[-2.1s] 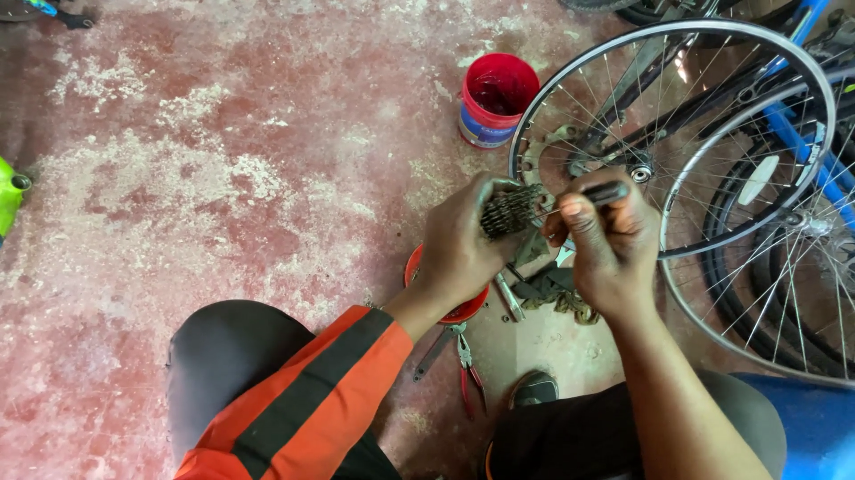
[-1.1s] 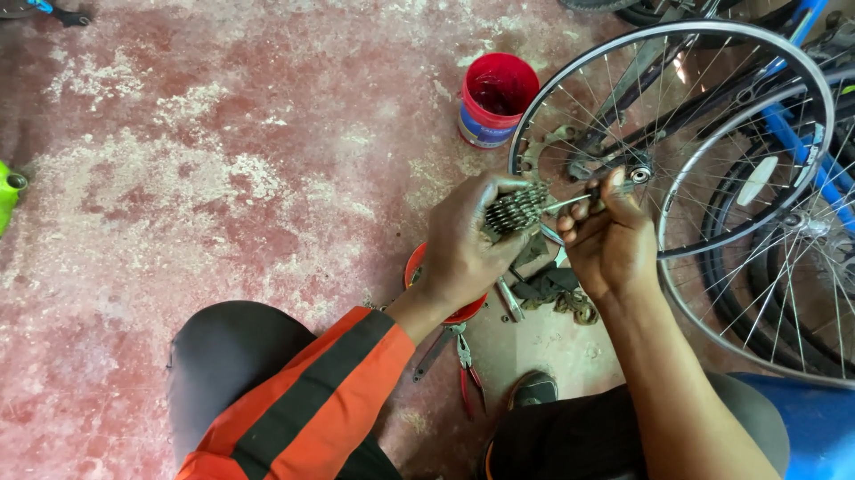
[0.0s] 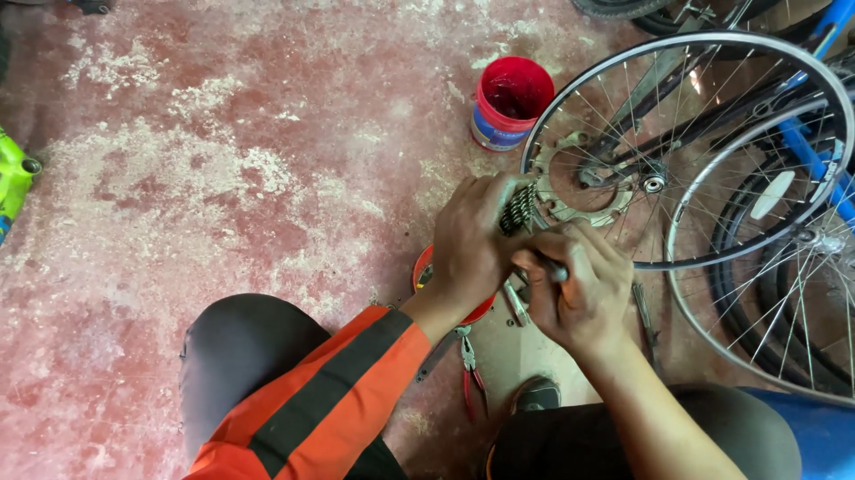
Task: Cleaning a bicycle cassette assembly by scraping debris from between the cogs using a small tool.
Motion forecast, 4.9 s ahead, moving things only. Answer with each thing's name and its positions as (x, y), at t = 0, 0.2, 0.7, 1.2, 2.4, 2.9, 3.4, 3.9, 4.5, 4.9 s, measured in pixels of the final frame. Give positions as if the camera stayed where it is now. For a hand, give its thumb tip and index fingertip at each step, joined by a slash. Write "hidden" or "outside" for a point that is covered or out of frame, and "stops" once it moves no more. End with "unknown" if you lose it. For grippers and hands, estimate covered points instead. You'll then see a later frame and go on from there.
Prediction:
metal bicycle cassette: (518, 209) (518, 210) (514, 209) (521, 205) (526, 208) (521, 208) (522, 207) (532, 214) (530, 213) (533, 220)
small black-handled screwdriver: (548, 263) (529, 269) (508, 267) (565, 233) (618, 228) (582, 243) (577, 235) (632, 198) (625, 198) (618, 197)
left hand: (541, 233)/(531, 176) (538, 227)/(524, 180) (517, 223)/(515, 190) (528, 228)/(528, 178) (544, 221)/(538, 173) (549, 221)/(530, 172) (537, 225)/(533, 175) (551, 225)/(549, 183) (549, 225)/(548, 182) (547, 233)/(559, 190)
right hand: (519, 251)/(523, 244) (506, 253)/(514, 251) (502, 255)/(498, 247) (540, 228)/(545, 218) (603, 221)/(579, 230) (552, 234)/(547, 241) (553, 223)/(547, 232) (623, 193)/(596, 211) (617, 195)/(590, 213) (627, 184)/(593, 208)

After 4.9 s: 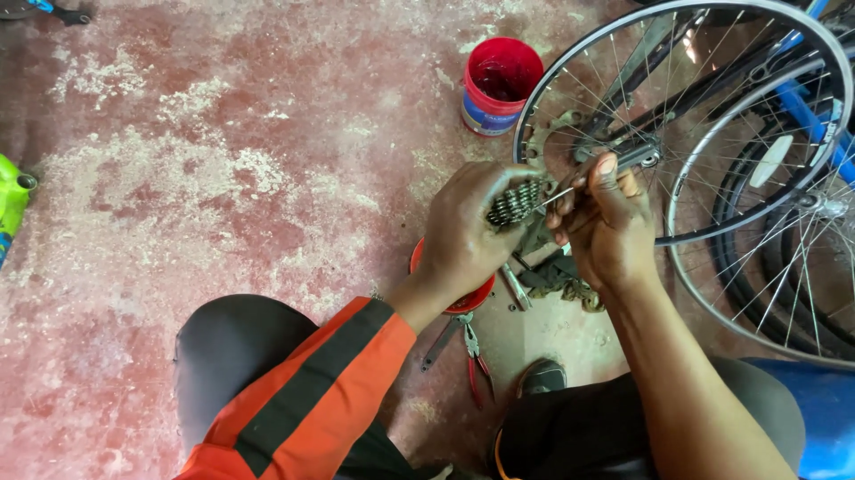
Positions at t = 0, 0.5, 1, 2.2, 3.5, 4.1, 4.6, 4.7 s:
right hand: (609, 159)/(577, 186) (598, 165)/(567, 189) (596, 166)/(568, 190) (580, 180)/(561, 199) (624, 157)/(588, 182) (623, 158)/(587, 181) (614, 163)/(584, 184) (600, 168)/(571, 190)

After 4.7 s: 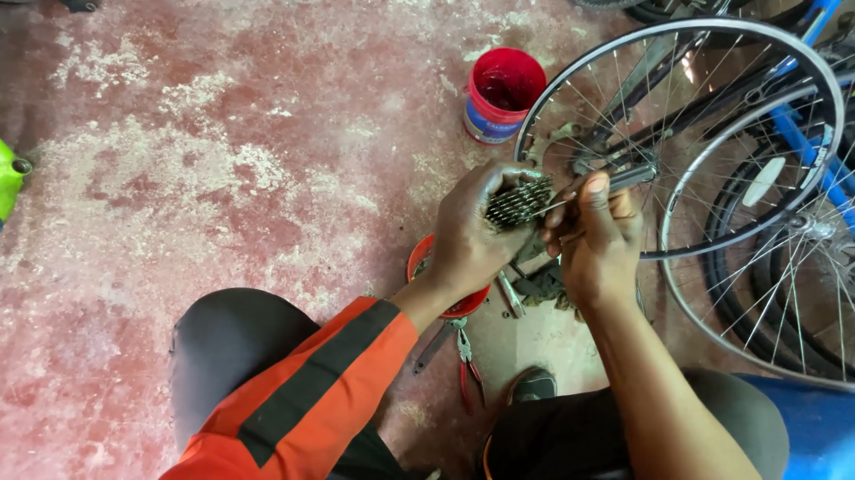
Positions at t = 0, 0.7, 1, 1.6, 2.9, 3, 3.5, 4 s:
small black-handled screwdriver: (600, 187) (604, 185) (590, 187) (625, 184) (606, 189) (606, 187) (630, 183) (617, 187)
left hand: (531, 212)/(539, 172) (539, 215)/(529, 173) (537, 223)/(529, 171) (530, 213)/(525, 171) (536, 219)/(522, 179) (536, 218)/(524, 175) (536, 222)/(520, 176) (532, 219)/(515, 178)
right hand: (602, 178)/(573, 199) (614, 172)/(583, 194) (568, 185)/(554, 204) (646, 166)/(607, 191) (616, 177)/(578, 198) (619, 175)/(581, 196) (651, 170)/(612, 191) (640, 172)/(602, 194)

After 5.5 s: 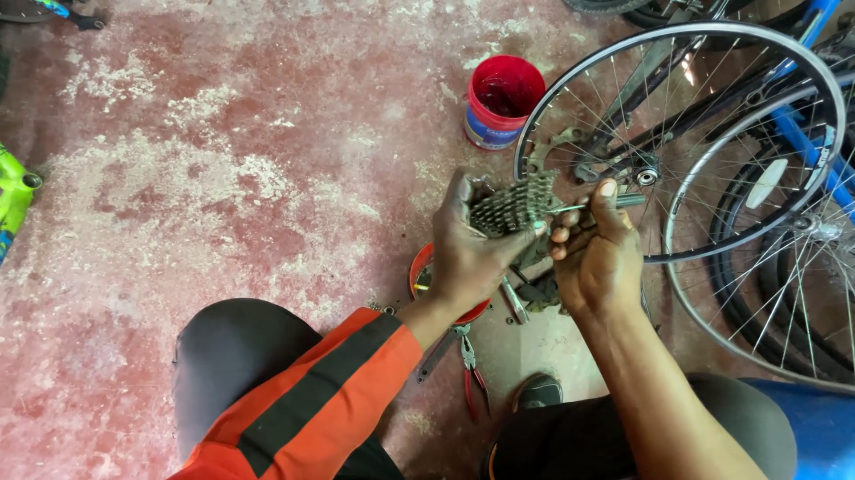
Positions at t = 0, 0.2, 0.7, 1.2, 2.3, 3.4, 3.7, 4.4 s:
small black-handled screwdriver: (597, 204) (594, 204) (594, 201) (593, 203) (606, 195) (628, 202) (613, 189) (613, 210)
left hand: (535, 225)/(497, 192) (539, 228)/(504, 197) (543, 225)/(498, 189) (540, 222)/(498, 183) (541, 235)/(509, 185) (524, 219)/(488, 166) (528, 218)/(499, 154) (532, 229)/(516, 191)
right hand: (613, 185)/(582, 204) (609, 186)/(579, 205) (611, 183)/(580, 201) (613, 186)/(583, 204) (607, 185)/(580, 204) (607, 221)/(584, 174) (609, 197)/(618, 189) (560, 216)/(566, 213)

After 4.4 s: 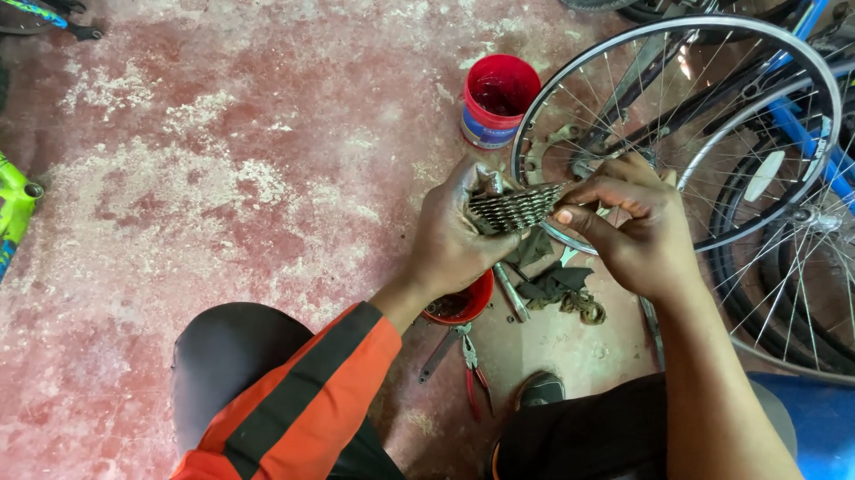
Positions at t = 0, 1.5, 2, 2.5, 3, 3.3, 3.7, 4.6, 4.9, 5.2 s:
small black-handled screwdriver: (608, 205) (584, 216) (574, 221) (582, 217) (573, 223) (574, 225) (592, 222) (587, 219) (579, 220) (565, 226)
left hand: (527, 226)/(509, 188) (520, 225)/(500, 167) (521, 228)/(504, 175) (515, 229)/(500, 179) (520, 235)/(510, 186) (526, 232)/(521, 196) (525, 236)/(524, 195) (514, 232)/(522, 188) (509, 233)/(514, 192) (501, 240)/(508, 195)
right hand: (554, 213)/(561, 210) (532, 210)/(545, 219) (524, 219)/(538, 228) (532, 213)/(547, 224) (526, 218)/(541, 227) (525, 229)/(542, 234) (549, 217)/(564, 224) (540, 211)/(553, 219) (531, 216)/(546, 221) (527, 229)/(538, 231)

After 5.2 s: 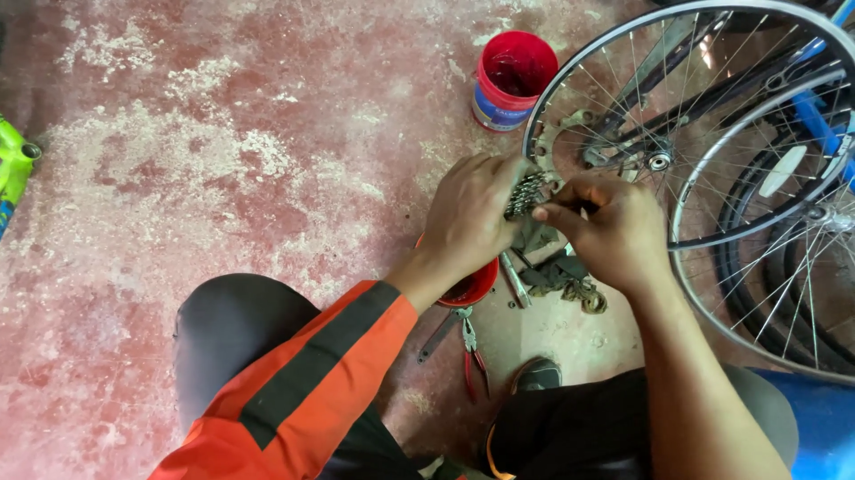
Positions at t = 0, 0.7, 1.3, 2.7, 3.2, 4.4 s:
metal bicycle cassette: (526, 193) (531, 198) (533, 199) (536, 210) (535, 199) (532, 199)
small black-handled screwdriver: (584, 209) (607, 202) hidden (596, 206) (596, 201) (605, 197)
left hand: (515, 222)/(526, 175) (523, 221)/(535, 175) (516, 226)/(528, 182) (541, 231)/(533, 165) stops
right hand: (543, 211)/(555, 213) (562, 201)/(573, 207) (539, 206)/(554, 209) (555, 214)/(559, 189) (556, 211)/(564, 186) (563, 207)/(578, 164)

